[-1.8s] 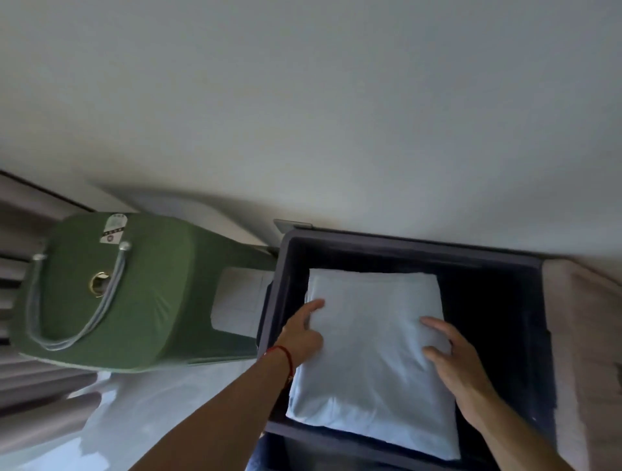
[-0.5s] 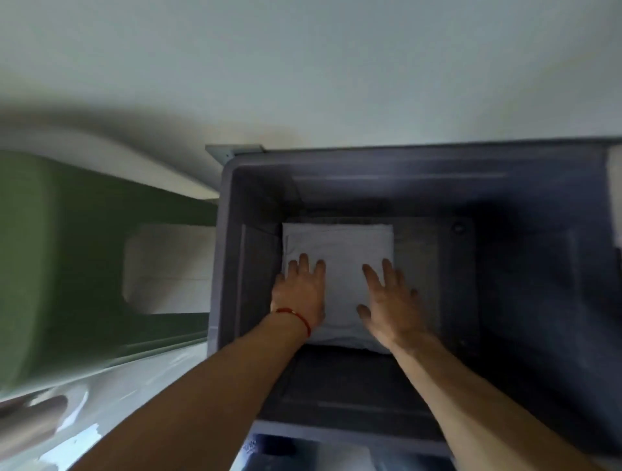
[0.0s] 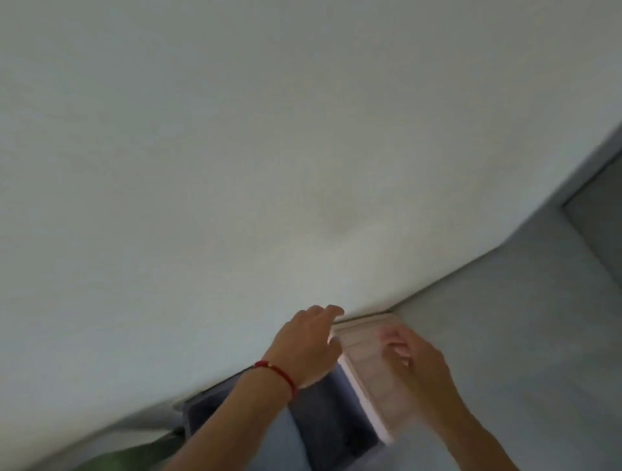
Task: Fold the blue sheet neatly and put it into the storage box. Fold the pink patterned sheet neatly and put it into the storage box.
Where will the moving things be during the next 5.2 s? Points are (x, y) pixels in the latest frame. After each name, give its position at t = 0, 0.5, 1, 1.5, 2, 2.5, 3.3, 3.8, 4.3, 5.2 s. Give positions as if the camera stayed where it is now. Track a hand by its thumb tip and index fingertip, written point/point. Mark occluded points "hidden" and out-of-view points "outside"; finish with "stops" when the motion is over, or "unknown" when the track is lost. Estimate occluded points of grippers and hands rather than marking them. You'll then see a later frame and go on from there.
left hand: (338, 332)/(345, 303) outside unknown
right hand: (385, 349)/(379, 338) outside unknown

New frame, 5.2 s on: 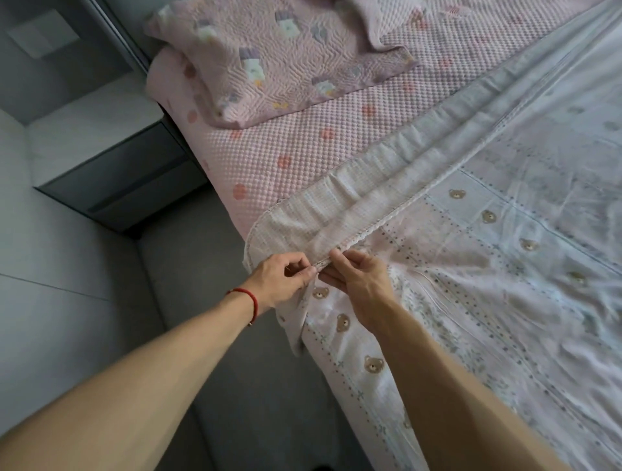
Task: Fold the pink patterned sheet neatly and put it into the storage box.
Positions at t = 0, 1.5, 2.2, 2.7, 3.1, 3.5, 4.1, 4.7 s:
pink striped bear-pattern sheet: (515, 282) (452, 278) (511, 292) outside outside outside outside outside
left hand: (316, 268)/(307, 280) (237, 264)/(232, 250) (310, 285)/(307, 270) (396, 453)/(406, 412) outside outside unknown
right hand: (333, 251)/(324, 263) (339, 295)/(336, 279) (324, 302)/(329, 292) (438, 337)/(428, 349) outside outside unknown

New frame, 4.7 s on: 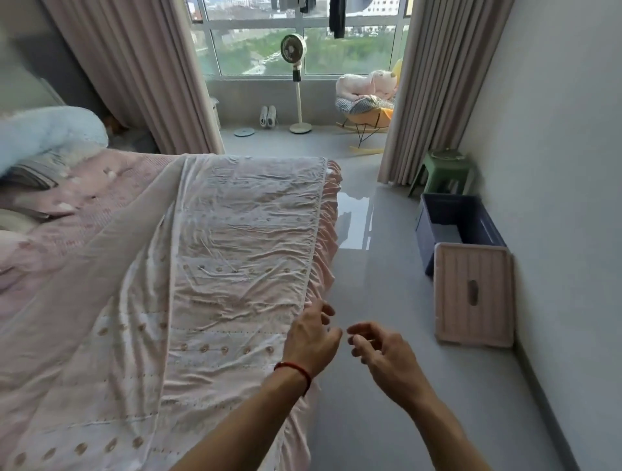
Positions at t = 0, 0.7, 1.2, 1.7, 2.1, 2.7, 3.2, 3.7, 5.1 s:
pink striped bear-pattern sheet: (214, 282) (214, 282) (214, 282) (214, 282) (214, 282) (214, 282) (214, 282) (216, 156) (274, 121)
left hand: (339, 324)/(335, 312) (343, 167)/(341, 165) (341, 117)/(338, 117) (318, 106)/(316, 106) (298, 90)/(296, 90) (265, 101)/(259, 104) (218, 145)/(211, 150) (215, 158)/(203, 161) (283, 133)/(286, 132)
right hand: (352, 336)/(347, 332) (358, 176)/(356, 170) (355, 117)/(352, 114) (336, 105)/(333, 102) (314, 89)/(312, 90) (271, 101)/(270, 103) (212, 138)/(209, 141) (191, 150)/(190, 150) (294, 125)/(287, 122)

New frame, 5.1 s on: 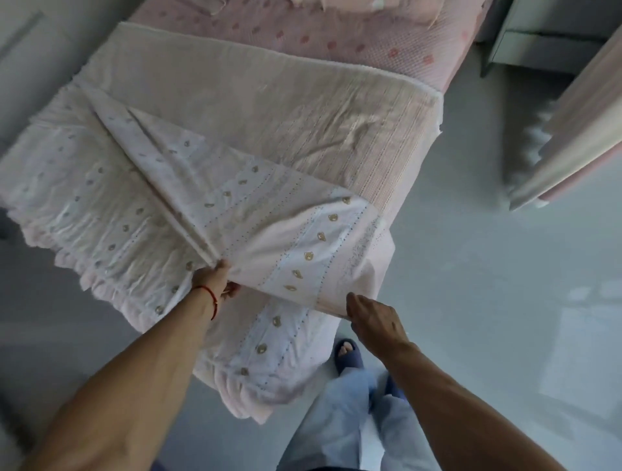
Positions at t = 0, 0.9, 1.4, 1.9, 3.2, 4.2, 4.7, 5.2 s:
pink striped bear-pattern sheet: (194, 223) (214, 255) (236, 269) (227, 270) (185, 232) (156, 235) (147, 230) (135, 217)
left hand: (228, 259)/(230, 270) (226, 323)/(234, 332) (216, 331)/(226, 339) (209, 351)/(216, 356) (182, 286)/(188, 287) (143, 266)/(149, 268) (125, 291)/(130, 292) (110, 234)/(114, 243)
right hand: (364, 341)/(355, 313) (295, 380)/(287, 382) (310, 396)/(308, 402) (296, 397)/(305, 408) (235, 350)/(240, 318) (150, 303)/(147, 308) (155, 315)/(146, 322) (124, 263)/(133, 251)

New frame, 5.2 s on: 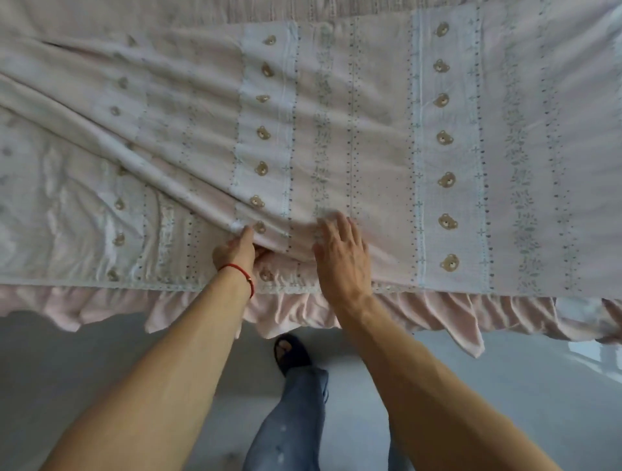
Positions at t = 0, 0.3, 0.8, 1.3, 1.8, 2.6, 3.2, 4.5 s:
pink striped bear-pattern sheet: (292, 160) (264, 158) (252, 154) (229, 155) (186, 180) (174, 174) (127, 166) (49, 177)
left hand: (254, 218)/(259, 234) (232, 248)/(232, 251) (194, 203)/(202, 214) (128, 199)/(144, 200) (116, 253)/(125, 248) (130, 264)/(132, 266) (30, 185)/(48, 187) outside
right hand: (323, 245)/(324, 219) (336, 262)/(325, 227) (342, 257)/(329, 229) (237, 268)/(238, 278) (233, 280)/(224, 279) (183, 251)/(197, 229) (130, 247)/(144, 209) (65, 259)/(68, 268)

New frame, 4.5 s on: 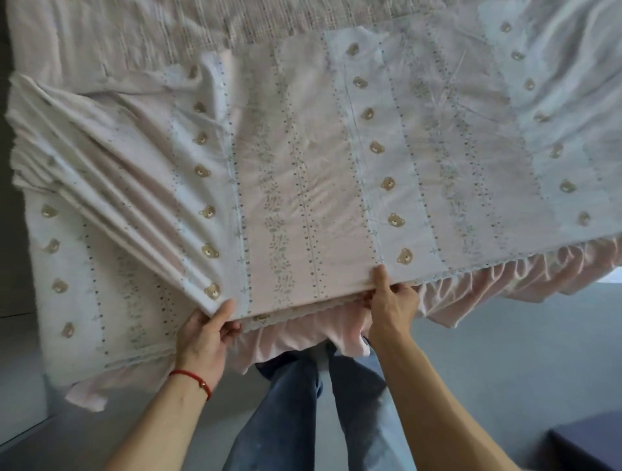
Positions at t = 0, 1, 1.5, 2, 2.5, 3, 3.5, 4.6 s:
pink striped bear-pattern sheet: (340, 175) (309, 175) (263, 177) (218, 194) (243, 193) (167, 215) (195, 217) (276, 204)
left hand: (234, 304)/(233, 299) (178, 291)/(175, 286) (49, 194)/(82, 197) outside/(4, 205) outside outside (6, 339)/(0, 328) (121, 247)/(131, 174)
right hand: (378, 264)/(372, 276) (232, 278)/(231, 214) (238, 265)/(231, 208) (234, 270)/(234, 212) (137, 307)/(123, 320) (117, 328)/(115, 337) (126, 345)/(129, 351) (161, 310)/(192, 341)

